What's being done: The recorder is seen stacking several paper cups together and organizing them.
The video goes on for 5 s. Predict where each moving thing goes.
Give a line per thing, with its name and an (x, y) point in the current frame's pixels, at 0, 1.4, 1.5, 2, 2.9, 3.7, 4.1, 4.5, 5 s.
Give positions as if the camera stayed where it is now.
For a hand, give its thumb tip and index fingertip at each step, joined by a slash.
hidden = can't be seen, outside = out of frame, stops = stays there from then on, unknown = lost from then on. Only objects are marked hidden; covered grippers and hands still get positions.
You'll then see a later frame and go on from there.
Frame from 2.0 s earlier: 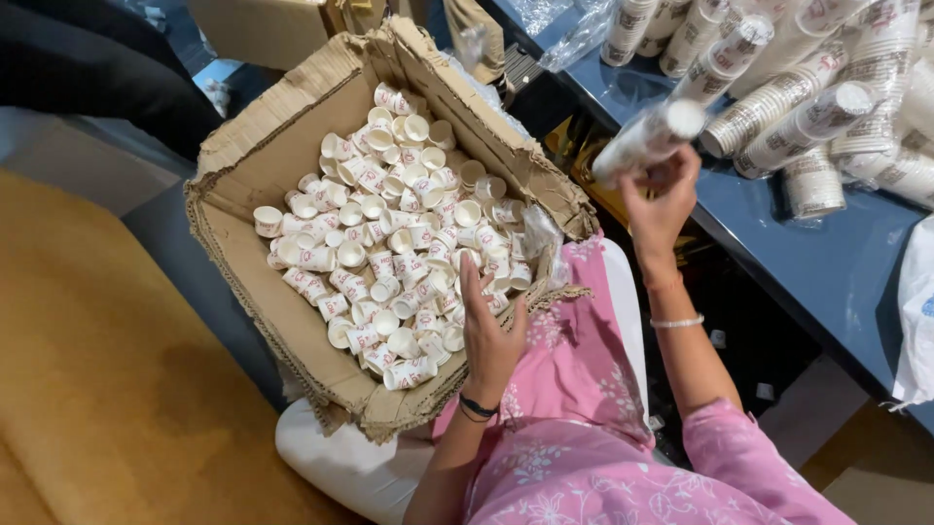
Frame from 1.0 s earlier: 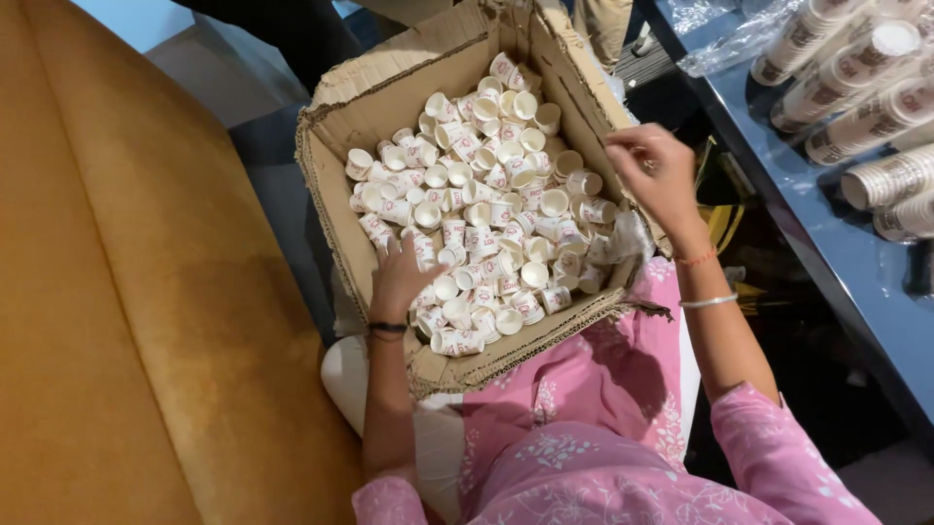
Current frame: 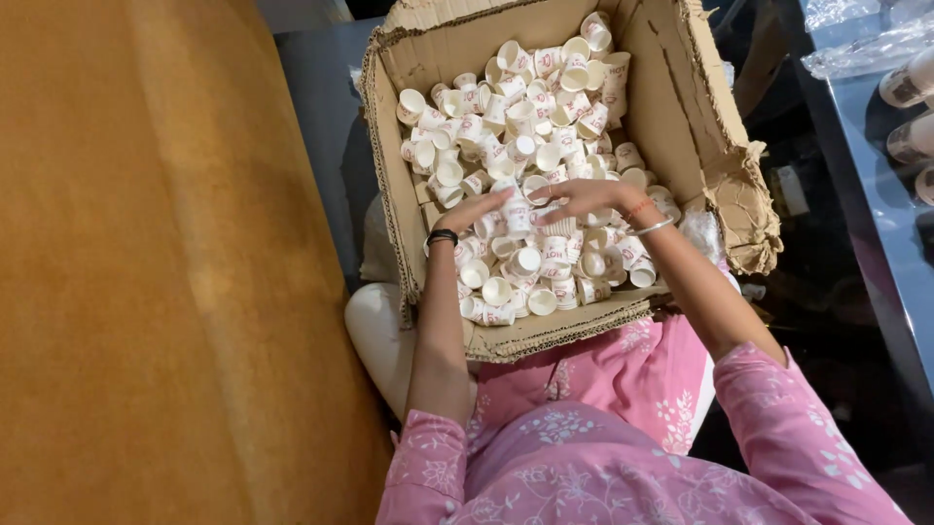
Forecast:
growing stack of nested paper cups: (511, 211) (530, 270) (536, 274) (531, 275) (533, 279) (530, 271) (526, 268) (522, 272) (531, 277)
short stack of red-printed paper cups: (555, 222) (579, 263) (579, 268) (578, 266) (579, 265) (572, 263) (572, 259) (568, 256) (567, 271)
left hand: (503, 184)/(503, 178) (545, 284)/(545, 249) (548, 288)/(547, 240) (551, 287)/(543, 259) (553, 295)/(536, 263) (547, 285)/(535, 256) (540, 278)/(531, 250) (543, 283)/(533, 252) (549, 292)/(547, 259)
right hand: (540, 223)/(534, 193) (582, 285)/(578, 255) (579, 289)/(576, 257) (580, 288)/(575, 257) (577, 289)/(574, 257) (571, 284)/(575, 253) (576, 278)/(576, 245) (574, 278)/(578, 243) (569, 292)/(568, 257)

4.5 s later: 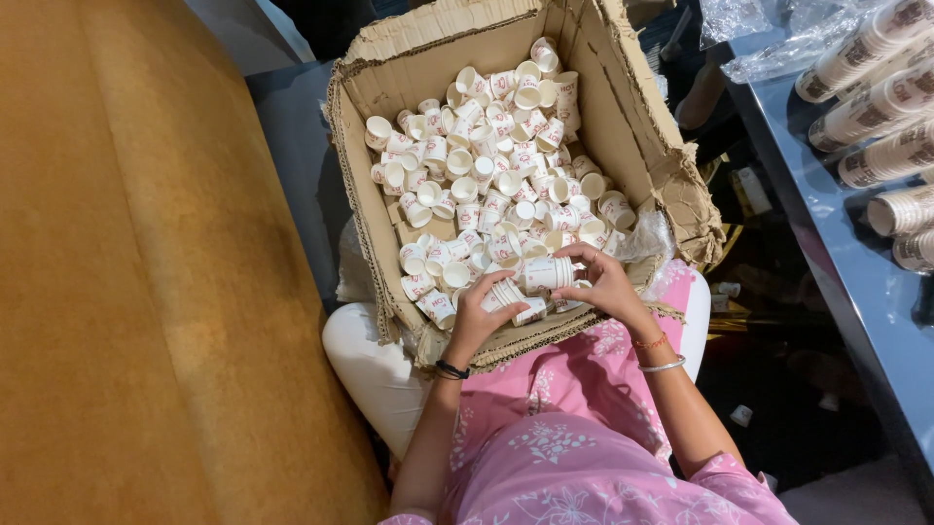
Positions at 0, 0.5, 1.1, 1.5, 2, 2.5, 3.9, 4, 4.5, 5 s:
growing stack of nested paper cups: (502, 296) (511, 300) (507, 299) (515, 303) (516, 305) (506, 298) (520, 302) (526, 303) (507, 291) (517, 307)
short stack of red-printed paper cups: (547, 274) (548, 290) (547, 286) (551, 294) (553, 297) (546, 282) (547, 292) (547, 289) (547, 272) hidden
left hand: (524, 305)/(510, 274) (531, 314)/(526, 279) (524, 307)/(516, 284) (531, 316)/(523, 286) (533, 319)/(527, 282) (528, 309)/(510, 283) (533, 317)/(521, 269) (536, 325)/(529, 277) (522, 303)/(513, 274) (539, 331)/(532, 287)
right hand: (555, 296)/(556, 260) (552, 311)/(547, 276) (553, 303)/(551, 272) (551, 315)/(544, 282) (555, 324)/(544, 287) (553, 301)/(553, 268) (551, 314)/(541, 277) (551, 320)/(542, 283) (557, 286)/(560, 255) (545, 320)/(540, 289)

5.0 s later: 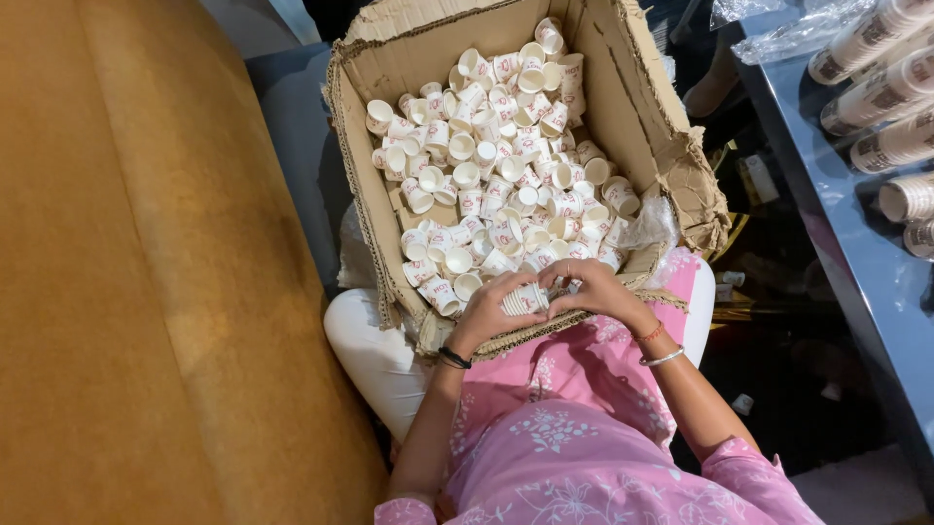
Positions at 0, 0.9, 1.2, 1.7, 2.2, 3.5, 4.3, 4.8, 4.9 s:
growing stack of nested paper cups: (521, 299) (499, 286) stops
short stack of red-printed paper cups: hidden hidden (538, 256) (534, 275) (529, 284) hidden hidden hidden hidden
left hand: (542, 323)/(537, 279) (521, 288)/(506, 269) (523, 295)/(502, 254) (521, 303)/(499, 273) (524, 308)/(505, 273) (521, 288)/(506, 272) (522, 298)/(516, 260) stops
right hand: (549, 312)/(545, 282) (525, 211)/(529, 199) (544, 273)/(548, 258) (541, 298)/(537, 264) (539, 301)/(536, 268) (546, 258)/(536, 238) (536, 293)/(521, 280) (530, 295)/(518, 275) (535, 288)/(527, 266)

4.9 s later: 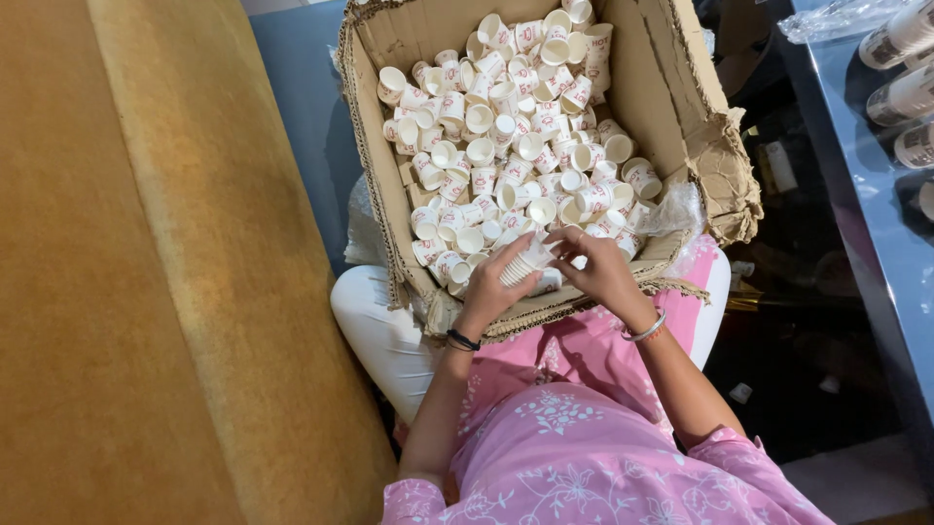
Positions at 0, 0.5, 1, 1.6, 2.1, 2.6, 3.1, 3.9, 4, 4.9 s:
growing stack of nested paper cups: (518, 267) (499, 256) (503, 264) (519, 269) (526, 271) stops
few nested white paper cups: hidden hidden (556, 224) (544, 252) (545, 258) hidden hidden hidden hidden hidden
left hand: (538, 278)/(530, 233) (523, 261)/(502, 235) (523, 267)/(504, 227) (540, 282)/(532, 240) (547, 287)/(541, 239) (549, 288)/(539, 238) (547, 279)/(532, 239) (553, 290)/(536, 233) (552, 286)/(541, 239) (548, 281)/(538, 239)
right hand: (553, 269)/(546, 246) (545, 251)/(545, 233) (561, 252)/(561, 244) (560, 268)/(560, 263) (555, 274)/(553, 268) (551, 269)/(554, 263) (576, 261)/(575, 257) (546, 253)/(553, 249) (555, 243)/(566, 237) (580, 245)/(573, 209)

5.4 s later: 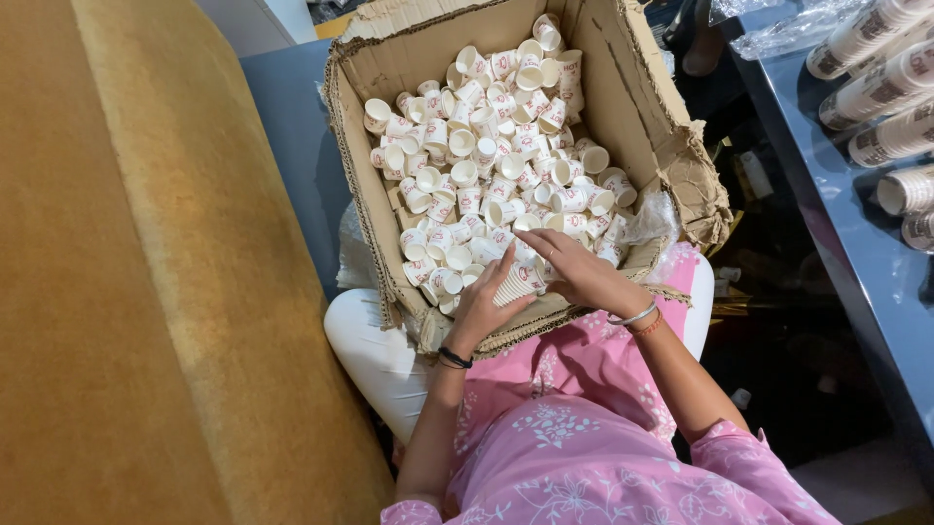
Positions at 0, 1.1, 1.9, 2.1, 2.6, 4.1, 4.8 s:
growing stack of nested paper cups: (515, 286) (518, 286) (518, 283) (518, 283) (497, 271) (505, 277) (514, 286)
left hand: (532, 298)/(507, 239) (535, 299)/(524, 255) (538, 299)/(526, 253) (537, 300)/(526, 253) (515, 279)/(495, 239) (520, 292)/(503, 247) (530, 304)/(517, 255)
right hand: (552, 286)/(514, 233) (557, 248)/(559, 205) (592, 271)/(584, 251) (590, 272)/(590, 255) (571, 273)/(575, 256) (549, 274)/(552, 269) (571, 249)/(564, 243)

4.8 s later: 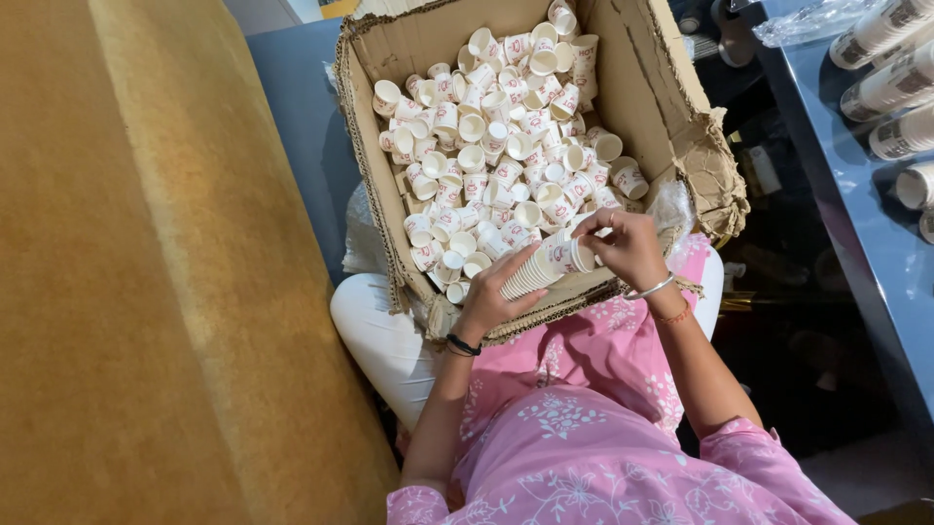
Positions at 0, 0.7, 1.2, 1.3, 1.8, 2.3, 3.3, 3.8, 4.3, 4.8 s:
short stack of red-printed paper cups: hidden hidden hidden hidden hidden (574, 220) (579, 274) (598, 262) stops
left hand: (543, 292)/(533, 242) (543, 292)/(534, 243) (532, 281)/(510, 233) (531, 280)/(509, 232) (534, 285)/(516, 235) (541, 293)/(528, 246) (547, 308)/(542, 256) (544, 305)/(536, 252) stops
right hand: (586, 238)/(579, 231) (574, 243)/(572, 236) (527, 235)/(509, 180) (513, 236)/(487, 206) (507, 227)/(529, 227) (597, 216)/(574, 197) (594, 262)/(573, 250) (620, 243)/(611, 238) (609, 247)/(591, 233) (611, 242)/(595, 232)

